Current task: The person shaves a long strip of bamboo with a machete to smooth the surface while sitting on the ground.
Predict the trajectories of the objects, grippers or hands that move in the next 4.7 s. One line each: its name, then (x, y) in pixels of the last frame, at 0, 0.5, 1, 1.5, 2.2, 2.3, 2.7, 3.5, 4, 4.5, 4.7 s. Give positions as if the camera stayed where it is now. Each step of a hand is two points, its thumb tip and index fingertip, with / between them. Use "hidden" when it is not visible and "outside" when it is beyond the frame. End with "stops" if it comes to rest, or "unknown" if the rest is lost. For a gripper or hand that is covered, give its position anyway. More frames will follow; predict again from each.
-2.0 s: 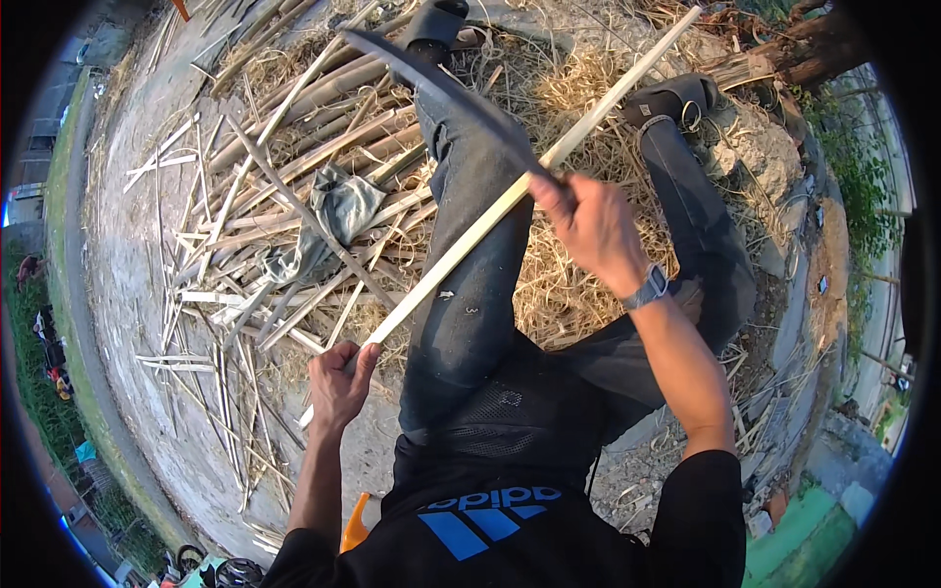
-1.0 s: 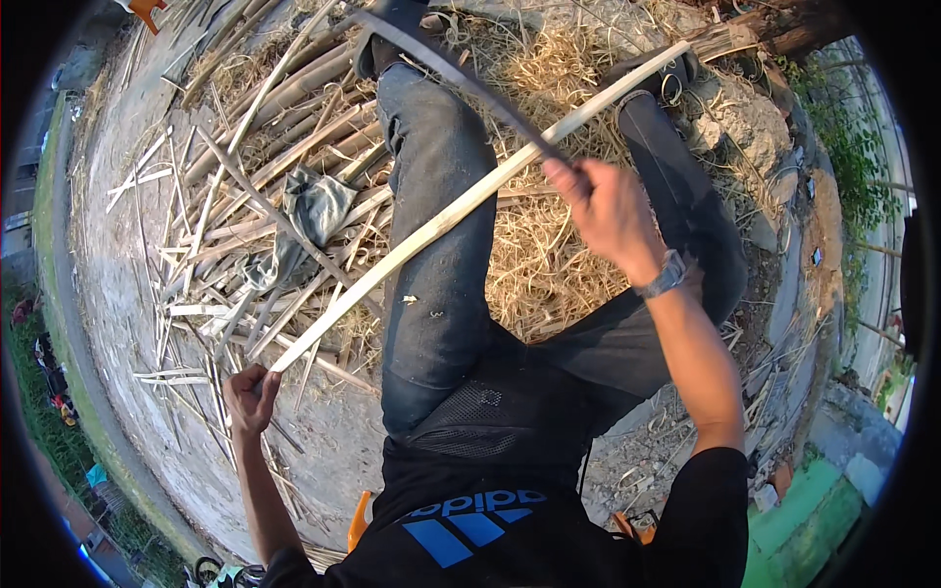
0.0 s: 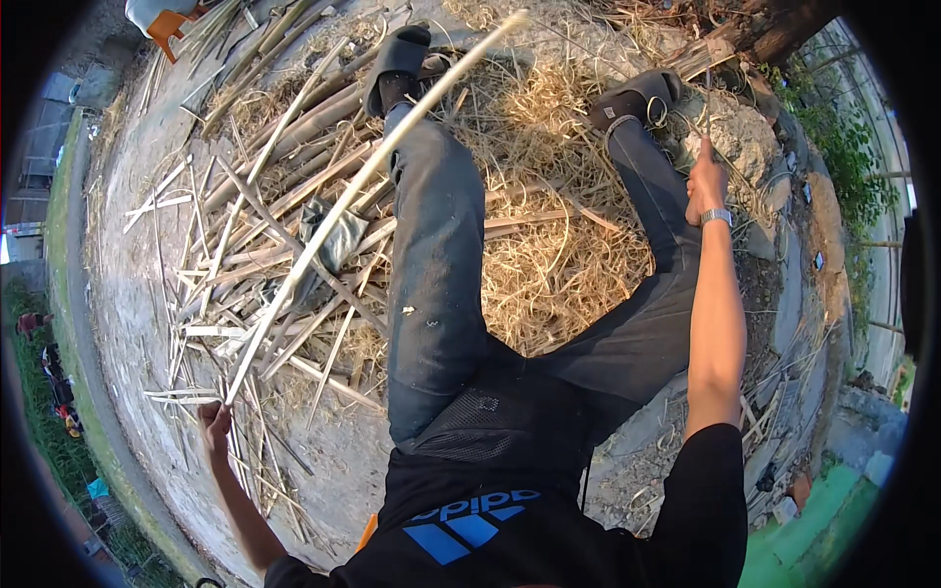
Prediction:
machete with wooden handle: (706, 110) (562, 96) (628, 113) (512, 106) (528, 115) (432, 214) (433, 185) (530, 124) (543, 112) (543, 120) (397, 299)
long shaved bamboo strip: (346, 198) (241, 148) (364, 190) (435, 247) (428, 272) (441, 271) (432, 252) (424, 269) (423, 270) (424, 276) (428, 280)
left hand: (223, 396)/(223, 419) (338, 201)/(379, 190) (240, 251)/(191, 236) (326, 311)/(320, 313) (392, 315)/(375, 326) (401, 317)/(383, 326) (380, 328)/(367, 342) (361, 344)/(345, 359) (360, 357)/(345, 376) (328, 373)/(319, 387) (335, 371)/(326, 381)
right hand: (704, 129)/(693, 170) (515, 201)/(530, 203) (606, 213)/(638, 209) (591, 199)/(603, 190) (561, 170)/(586, 216) (489, 269)/(528, 289) (489, 240)/(530, 255) (561, 177)/(595, 216) (561, 173)/(587, 215) (569, 178)/(591, 222) (461, 322)/(508, 316)

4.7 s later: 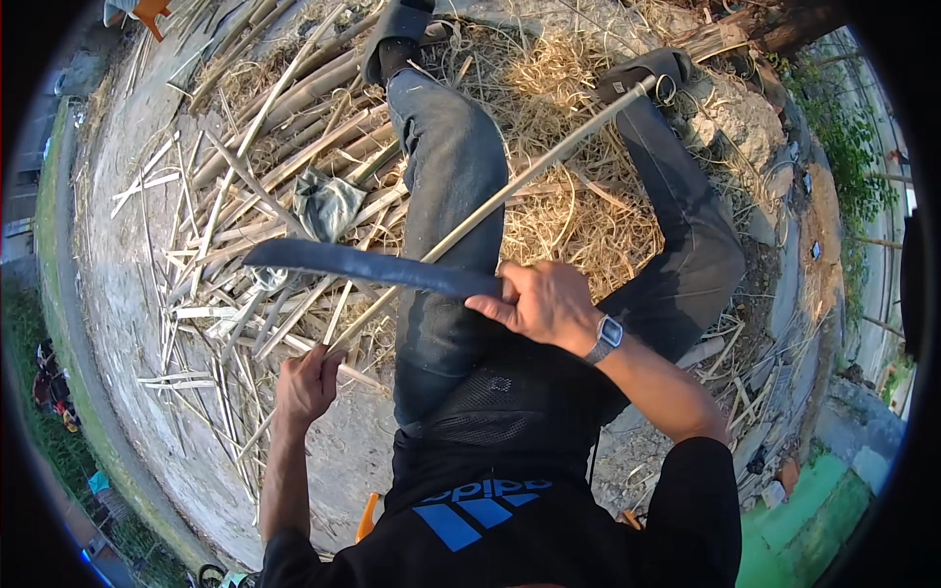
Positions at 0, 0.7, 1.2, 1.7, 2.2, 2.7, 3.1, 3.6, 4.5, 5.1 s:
machete with wooden handle: (404, 273) (688, 84) (646, 122) (581, 122) (554, 129) (648, 117) (635, 117) (610, 114) (539, 126) (539, 126)
long shaved bamboo strip: (434, 254) (433, 219) (421, 212) (403, 220) (412, 209) (430, 201) (430, 207) (469, 223) (288, 115) (265, 142)
left hand: (337, 350)/(327, 361) (302, 339)/(297, 349) (309, 321)/(311, 333) (293, 296)/(286, 307) (300, 291)/(292, 326) (284, 286)/(275, 321) (278, 290)/(267, 322) (324, 275)/(305, 307) (343, 153)/(324, 159) (315, 191)/(318, 188)
right hand: (473, 298)/(519, 293) (702, 98)/(702, 148) (649, 147)/(645, 156) (616, 171)/(608, 193) (582, 172)/(581, 197) (656, 149)/(644, 173) (656, 154)/(646, 186) (632, 161)/(619, 189) (466, 126)/(481, 105) (311, 180)/(306, 136)

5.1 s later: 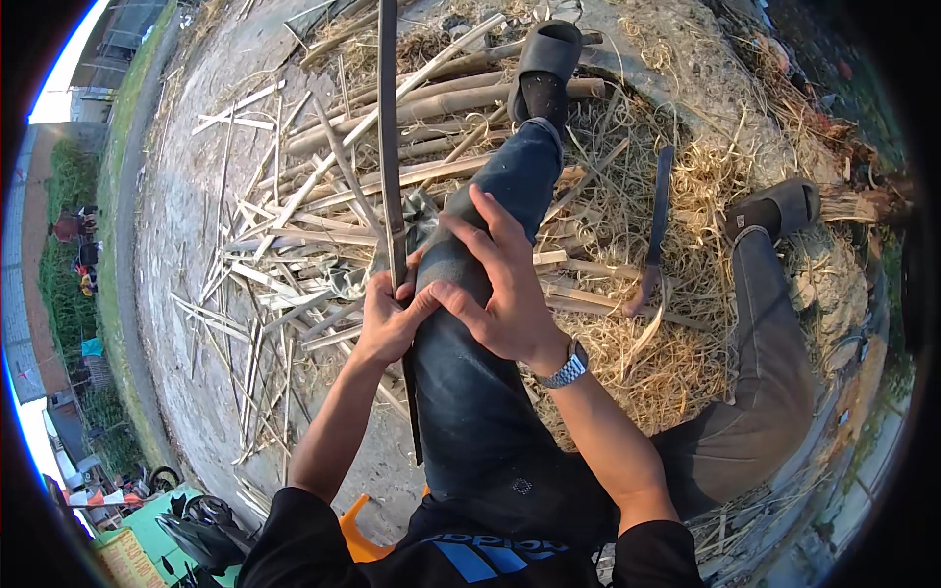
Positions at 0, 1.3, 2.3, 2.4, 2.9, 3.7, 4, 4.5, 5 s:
machete with wooden handle: (657, 228) (657, 228) (640, 214) (627, 215) (647, 216) (648, 221) (648, 221) (648, 222) hidden
left hand: (438, 274)/(437, 256) (353, 282)/(332, 282) (524, 218)/(515, 194) (489, 225)/(483, 199) (484, 216)/(470, 201) (464, 227)/(453, 198) (468, 248)/(464, 213) (475, 232)/(471, 195) (455, 219)/(450, 184)
right hand: (443, 281)/(447, 215) (400, 237)/(418, 224) (617, 292)/(650, 286) (611, 290)/(644, 281) (610, 293)/(646, 271) (610, 294)/(650, 280) (609, 294)/(650, 277) (619, 288)/(649, 284) (672, 274)/(705, 231)

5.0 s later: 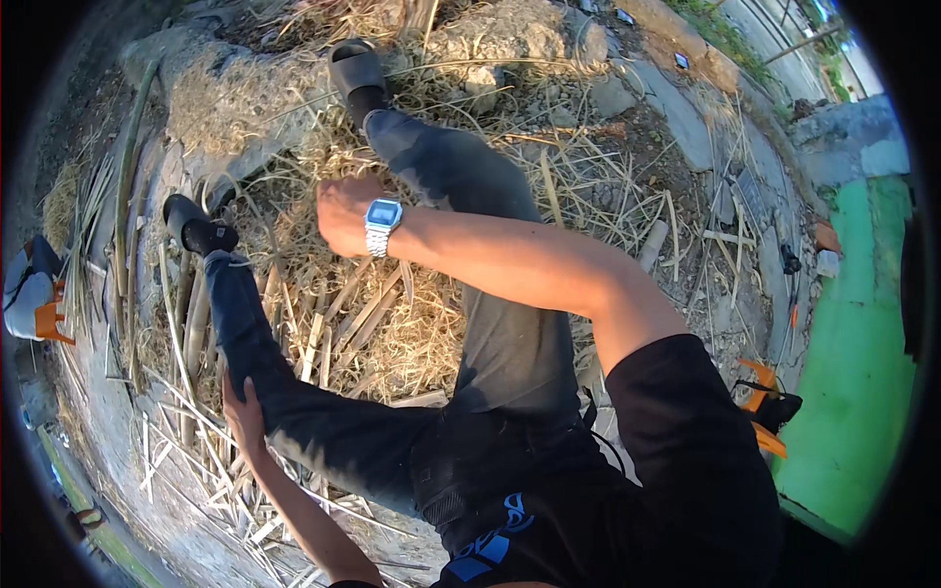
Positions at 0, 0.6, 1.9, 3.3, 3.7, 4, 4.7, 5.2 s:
machete with wooden handle: hidden hidden (358, 200) (204, 278) (217, 283) (238, 311) (407, 237) (340, 283)
long pale bamboo strip: hidden hidden (297, 452) (263, 274) (256, 291) (259, 313) (360, 359) (354, 382)
left hand: (245, 375)/(228, 362) (248, 357)/(230, 350) (323, 475)/(316, 478) (328, 425)/(351, 440) (324, 432)/(348, 444) (333, 450)/(354, 463) (344, 503)/(357, 513) (310, 494)/(315, 500)
right hand: (351, 235)/(338, 184) (321, 249)/(316, 223) (399, 189)/(403, 177) (267, 315)/(264, 292) (278, 336)/(277, 316) (307, 349)/(312, 338) (435, 298)/(448, 302) (409, 309)/(424, 309)

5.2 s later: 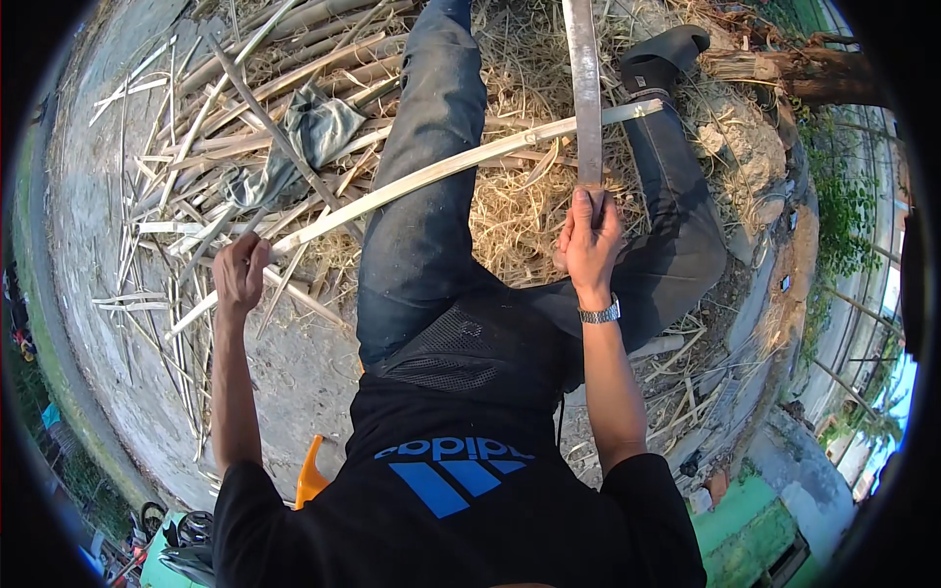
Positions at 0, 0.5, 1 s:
machete with wooden handle: (588, 118) (541, 107) (532, 120)
long pale bamboo strip: (404, 185) (388, 197) (388, 197)
left hand: (267, 238)/(260, 248) (461, 71)/(428, 25) (431, 58)/(432, 35)
right hand: (580, 188)/(576, 199) (541, 185)/(538, 199) (529, 186)/(525, 197)

